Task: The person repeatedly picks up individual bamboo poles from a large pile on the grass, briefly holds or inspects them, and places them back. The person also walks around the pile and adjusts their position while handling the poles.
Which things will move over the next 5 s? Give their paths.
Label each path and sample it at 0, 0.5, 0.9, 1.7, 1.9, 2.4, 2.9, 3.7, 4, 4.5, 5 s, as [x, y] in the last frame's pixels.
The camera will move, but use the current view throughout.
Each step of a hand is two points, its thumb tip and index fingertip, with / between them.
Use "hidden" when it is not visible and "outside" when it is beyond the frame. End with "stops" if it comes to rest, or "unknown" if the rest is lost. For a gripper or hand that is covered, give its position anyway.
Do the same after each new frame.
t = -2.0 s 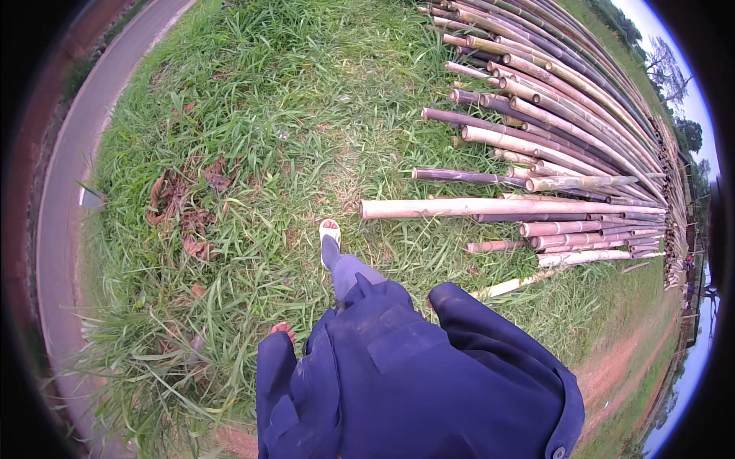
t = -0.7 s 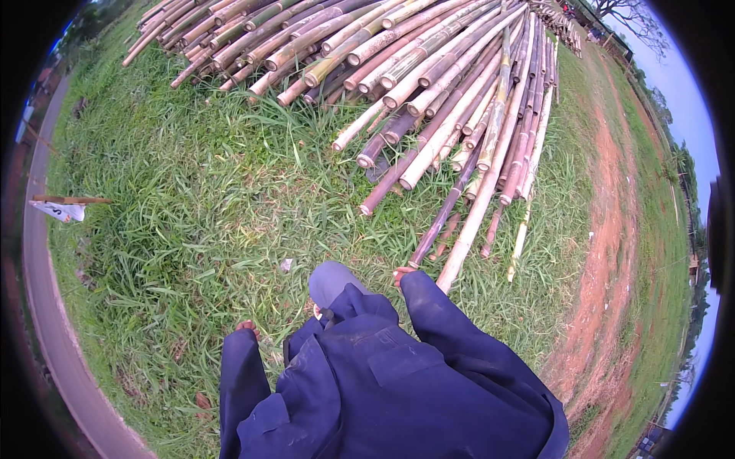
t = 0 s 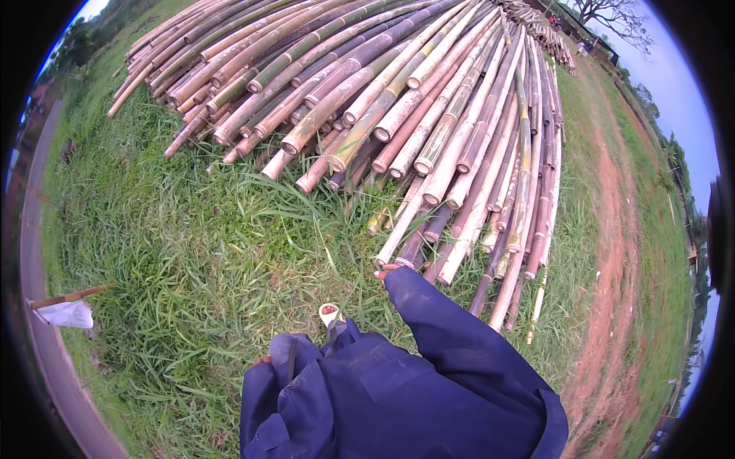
slender pale bamboo pole: [416, 201] [416, 201] [416, 201] [423, 192] [426, 186] [450, 133] [406, 83] [407, 136] [412, 143] [403, 146] [415, 123]
left hand: [267, 353]/[267, 354] [233, 297]/[234, 299] [210, 290]/[209, 292] [268, 243]/[264, 245] [289, 231]/[285, 233] [269, 215]/[267, 218] [233, 210]/[234, 211] [207, 212]/[208, 214] [230, 200]/[230, 202] [239, 207]/[237, 209] [242, 209]/[241, 211]
right hand: [374, 277]/[383, 271] [331, 279]/[344, 274] [335, 301]/[342, 308] [377, 265]/[385, 279] [379, 261]/[386, 275] [379, 246]/[390, 259] [332, 197]/[349, 205] [343, 232]/[355, 240] [351, 231]/[362, 238] [329, 218]/[344, 229] [338, 218]/[360, 235]

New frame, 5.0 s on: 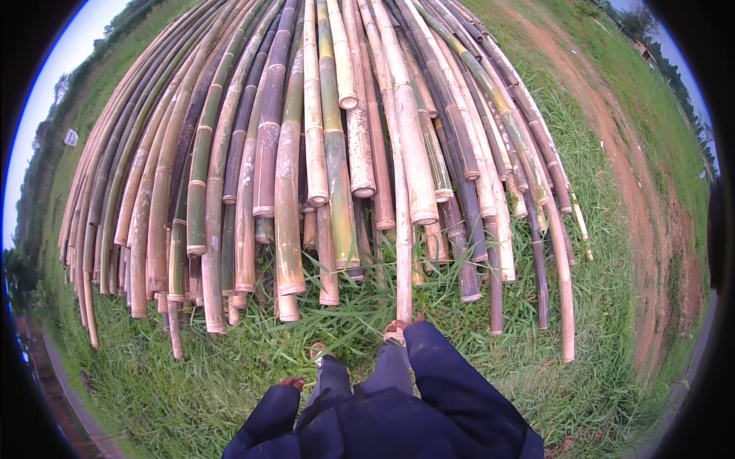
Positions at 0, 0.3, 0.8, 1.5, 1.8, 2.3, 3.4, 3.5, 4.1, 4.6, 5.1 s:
slender pale bamboo pole: [399, 166] [370, 158] [370, 158] [370, 158] [370, 158] hidden hidden hidden hidden hidden hidden
left hand: [301, 381]/[300, 379] [275, 380]/[277, 379] [266, 398]/[268, 399] [303, 433]/[304, 432] [274, 442]/[277, 440] [199, 438]/[204, 437] [135, 391]/[139, 393] [133, 390]/[137, 391] [126, 368]/[129, 370] [114, 342]/[117, 343] [114, 352]/[117, 355]
right hand: [394, 322]/[421, 315] [409, 335]/[438, 324] [365, 353]/[375, 341] [339, 373]/[348, 356] [316, 385]/[318, 372] [213, 370]/[218, 360] [154, 375]/[157, 369] [150, 370]/[154, 364] [157, 362]/[161, 359] [132, 318]/[141, 321] [134, 301]/[146, 302]

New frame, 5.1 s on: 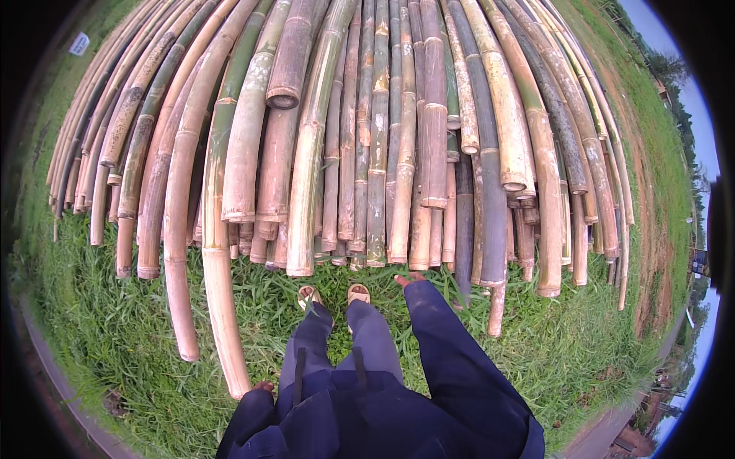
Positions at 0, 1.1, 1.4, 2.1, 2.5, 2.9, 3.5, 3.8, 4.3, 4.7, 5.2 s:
long tan-green bamboo pole with white patches: [407, 143] [387, 78] [387, 80] [389, 83] [365, 85] [386, 124] [404, 129] stops
thick purplish-brown bamboo pole: [434, 109] [434, 109] [434, 109] [434, 109] [434, 109] [434, 109] [432, 81] [433, 78] [453, 107] [449, 135] [444, 138]
left hand: [271, 382]/[269, 381] [279, 351]/[278, 352] [298, 333]/[299, 335] [390, 232]/[374, 237] [358, 219]/[346, 225] [364, 237]/[341, 225] [325, 282]/[304, 271] [316, 294]/[301, 289] [323, 284]/[316, 276] [408, 237]/[403, 229] [417, 194]/[428, 198]
right hand: [396, 276]/[412, 274] [371, 247]/[384, 246] [374, 247]/[390, 250] [364, 252]/[380, 245] [325, 240]/[343, 239] [361, 247]/[370, 250] [440, 206]/[423, 214] [441, 202]/[425, 205] [470, 205]/[454, 206] [464, 204]/[447, 205] [452, 200]/[439, 199]

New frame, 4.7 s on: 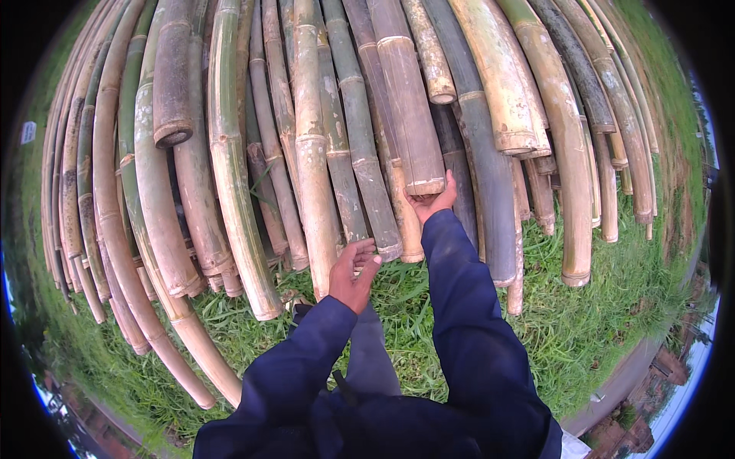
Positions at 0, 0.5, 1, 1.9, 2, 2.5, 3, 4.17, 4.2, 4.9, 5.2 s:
long tan-green bamboo pole with white patches: [310, 132] [310, 132] [310, 132] [310, 132] [310, 132] [319, 72] [166, 22] [288, 95] [291, 97] [358, 215] [355, 241]
thick purplish-brown bamboo pole: [404, 86] [394, 92] [406, 65] [390, 58] [381, 63] [383, 121] stops
slimmer dark brown bamboo pole: [376, 80] [376, 80] [373, 62] [268, 77] [315, 115] stops
left hand: [372, 256]/[366, 242] [388, 166]/[404, 167] [391, 155]/[403, 155] [241, 238]/[242, 234] [260, 259]/[258, 254] [344, 256]/[353, 261] [295, 312]/[292, 287] [342, 285]/[339, 271] [346, 286]/[341, 269] [350, 343]/[350, 326] [372, 303]/[374, 297]
right hand: [451, 173]/[430, 173] [432, 173]/[416, 171] [453, 167]/[433, 166] [435, 170]/[421, 174] [429, 170]/[415, 178] [376, 233]/[371, 240] [269, 293]/[265, 288] [312, 259]/[311, 254] [318, 260]/[317, 256] [365, 346]/[368, 333] [360, 347]/[363, 330]

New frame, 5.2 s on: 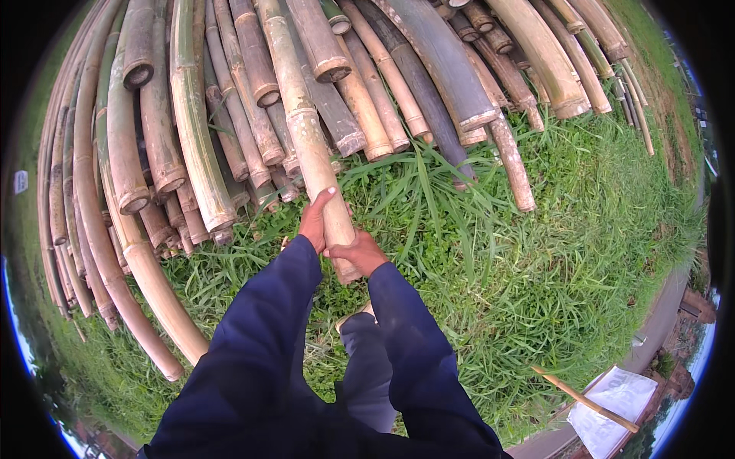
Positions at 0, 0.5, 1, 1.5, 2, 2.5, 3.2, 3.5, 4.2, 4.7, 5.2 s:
long tan-green bamboo pole with white patches: [303, 126] [348, 216] [335, 186] [313, 112] [317, 149] [326, 204] [329, 278] [322, 267] [297, 118] [312, 188] [313, 232]
left hand: [332, 187]/[340, 194] [420, 376]/[410, 368] [294, 202]/[295, 204] [327, 104]/[321, 122] [328, 131]/[320, 141] [389, 377]/[386, 362] [333, 197]/[331, 205] [333, 192]/[332, 201] [329, 172]/[315, 176] [379, 313]/[368, 307] [320, 242]/[317, 246]
right hand: [328, 252]/[334, 238] [413, 410]/[409, 392] [424, 374]/[439, 346] [314, 163]/[335, 149] [315, 191]/[333, 177] [413, 407]/[421, 389] [378, 384]/[406, 373] [395, 296]/[423, 280] [319, 235]/[337, 215] [368, 365]/[373, 343] [401, 421]/[409, 407]

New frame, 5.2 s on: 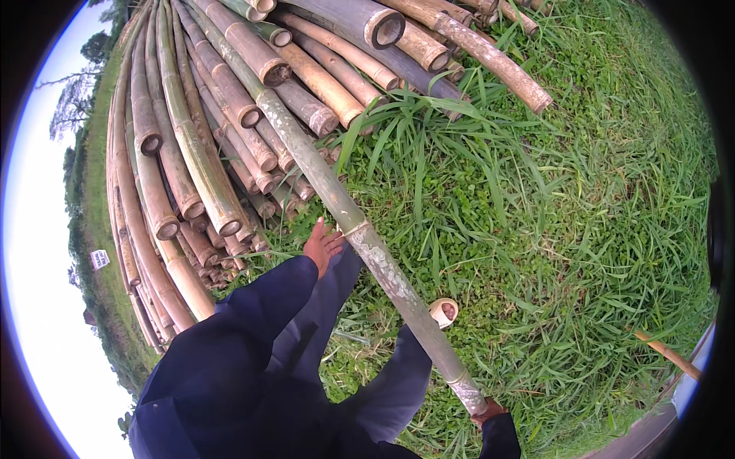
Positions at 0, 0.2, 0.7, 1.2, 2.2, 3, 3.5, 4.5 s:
long tan-green bamboo pole with white patches: [350, 224] [342, 211] [325, 174] [267, 157] [379, 355] [320, 244] [265, 268] hidden
left hand: [325, 224]/[336, 232] [330, 187]/[335, 197] [317, 155]/[327, 169] [312, 210]/[328, 214] [278, 199]/[294, 206] [301, 273]/[327, 267] [248, 231]/[299, 244] unknown
right hand: [470, 420]/[483, 403] [478, 398]/[487, 387] [365, 221]/[386, 193] [347, 300]/[368, 275] outside/[470, 430] [422, 418]/[448, 394] outside [614, 422]/[644, 375]

